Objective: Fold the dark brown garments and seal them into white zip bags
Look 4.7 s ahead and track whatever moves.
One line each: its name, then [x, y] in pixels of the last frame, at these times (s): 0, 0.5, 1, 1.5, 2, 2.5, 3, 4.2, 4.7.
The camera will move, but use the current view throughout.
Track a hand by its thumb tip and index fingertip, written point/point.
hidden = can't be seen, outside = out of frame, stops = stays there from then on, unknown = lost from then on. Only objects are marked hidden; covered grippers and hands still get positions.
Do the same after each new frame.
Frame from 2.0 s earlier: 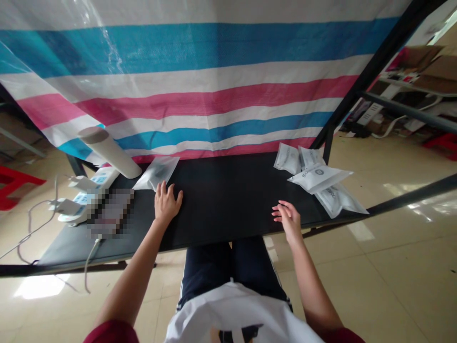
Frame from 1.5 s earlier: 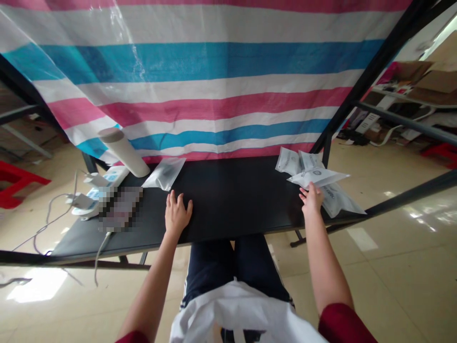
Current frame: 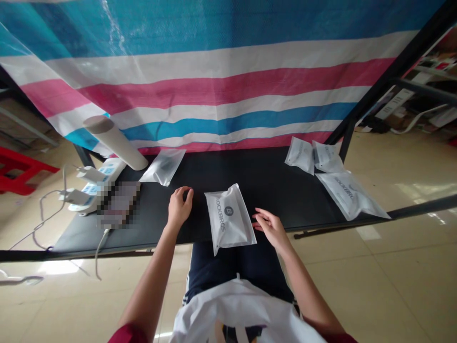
white zip bag with logo: [229, 218] [231, 220] [228, 214] [229, 213] [230, 209] [231, 209] [234, 215] [234, 215] hidden
dark brown garment: hidden hidden hidden hidden hidden [258, 195] [240, 196] [233, 189] [238, 201]
left hand: [193, 190]/[193, 188] [234, 184]/[233, 187] [233, 179]/[233, 181] [232, 178]/[229, 174] [231, 199]/[223, 183] [240, 203]/[233, 186] [229, 196]/[221, 181] [215, 200]/[208, 193] [217, 206]/[215, 202]
right hand: [255, 214]/[253, 209] [237, 184]/[235, 189] [242, 205]/[239, 212] [247, 220]/[245, 217] [233, 200]/[235, 203] [263, 192]/[259, 194] [254, 189]/[256, 196] [259, 192]/[259, 190] [282, 187]/[269, 190]

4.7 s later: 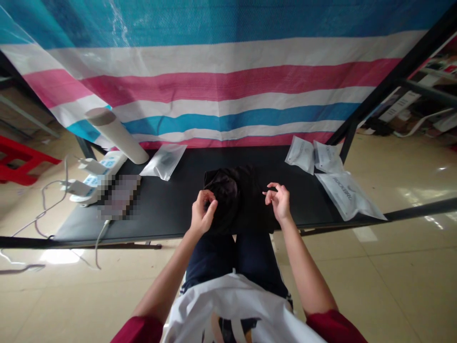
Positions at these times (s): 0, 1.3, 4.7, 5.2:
dark brown garment: [237, 198] [220, 191] stops
left hand: [216, 202]/[214, 198] [179, 205]/[174, 200] unknown
right hand: [281, 185]/[268, 188] [252, 198]/[250, 190] [255, 203]/[255, 192] [255, 203]/[255, 192]

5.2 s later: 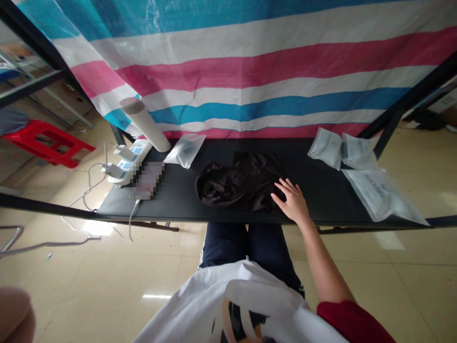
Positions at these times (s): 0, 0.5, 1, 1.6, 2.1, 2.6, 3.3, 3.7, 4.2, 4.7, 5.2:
dark brown garment: [239, 183] [239, 183] [241, 182] [255, 185] [251, 192] [251, 183] [250, 181] [250, 181] [252, 191] [247, 193] [254, 180]
right hand: [273, 194]/[273, 183] [274, 194]/[274, 183] [275, 193]/[275, 184] [278, 191]/[276, 185] [282, 230]/[272, 212] [280, 192]/[280, 199] [274, 185]/[278, 174] unknown

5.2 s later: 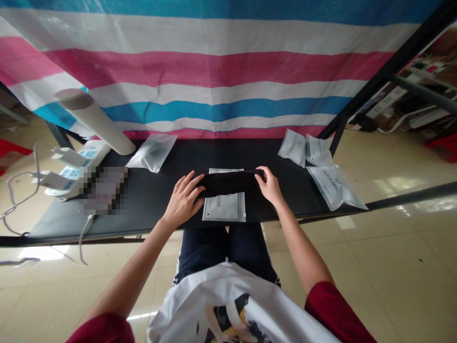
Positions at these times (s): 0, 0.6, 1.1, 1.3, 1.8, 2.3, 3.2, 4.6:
white zip bag with logo: [225, 203] [225, 203] [225, 203] [225, 203] [225, 203] [225, 203] [222, 194] [216, 191]
dark brown garment: [230, 182] [229, 196] [231, 193] [232, 193] [231, 191] [230, 180] [227, 180] [242, 181]
left hand: [203, 199]/[206, 191] [233, 242]/[241, 230] [230, 201]/[225, 185] [230, 195]/[226, 185] [232, 213]/[234, 198] [229, 176]/[226, 174] [247, 207]/[244, 201] [237, 204]/[233, 204]
right hand: [256, 175]/[255, 170] [221, 178]/[221, 174] [222, 178]/[221, 174] [223, 178]/[221, 174] [227, 172]/[226, 168] [243, 178]/[241, 178] [230, 177]/[229, 169] [248, 182]/[247, 177]

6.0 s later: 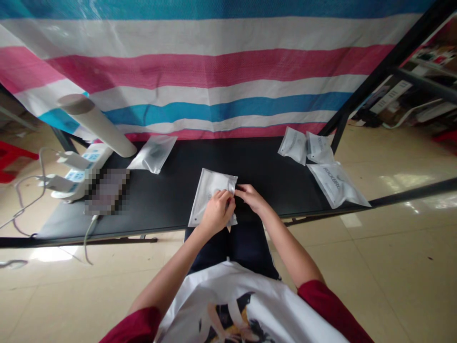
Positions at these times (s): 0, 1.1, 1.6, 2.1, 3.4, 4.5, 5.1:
white zip bag with logo: [212, 193] [216, 193] [215, 189] [215, 195] [181, 153] stops
left hand: [233, 199]/[233, 205] [234, 198]/[231, 204] [241, 217]/[234, 199] [235, 216]/[235, 219] [202, 179]/[196, 167] [200, 179]/[193, 167] [199, 179]/[192, 168]
right hand: [231, 192]/[231, 191] [232, 198]/[229, 198] [240, 201]/[240, 202] [234, 211]/[243, 208] [242, 186]/[243, 188] [269, 164]/[278, 152] [264, 163]/[276, 152]

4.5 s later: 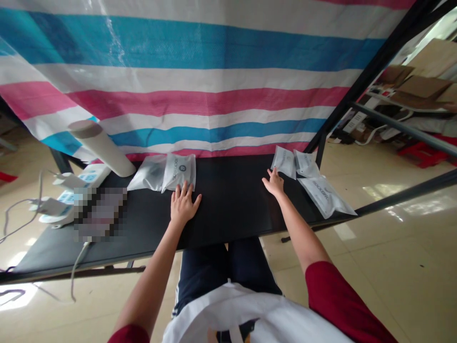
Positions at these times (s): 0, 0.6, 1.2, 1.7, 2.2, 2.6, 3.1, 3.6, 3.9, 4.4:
white zip bag with logo: [284, 162] [282, 162] [263, 170] [227, 208] [226, 211] [222, 209] [224, 208] [227, 207] [226, 208] [228, 210]
left hand: [200, 196]/[193, 184] [199, 195]/[192, 185] [201, 195]/[194, 186] [204, 183]/[203, 179] [225, 182]/[225, 185] [225, 181]/[225, 184] [228, 184]/[222, 174] [221, 203]/[213, 187] [222, 204]/[214, 188] [227, 207]/[223, 192]
right hand: [264, 179]/[271, 168] [260, 178]/[269, 168] [247, 200]/[252, 183] [215, 272]/[212, 240] [229, 182]/[230, 188] [231, 200]/[231, 205] [241, 223]/[239, 217] [227, 206]/[228, 207] [226, 205]/[229, 206] [258, 195]/[257, 197]

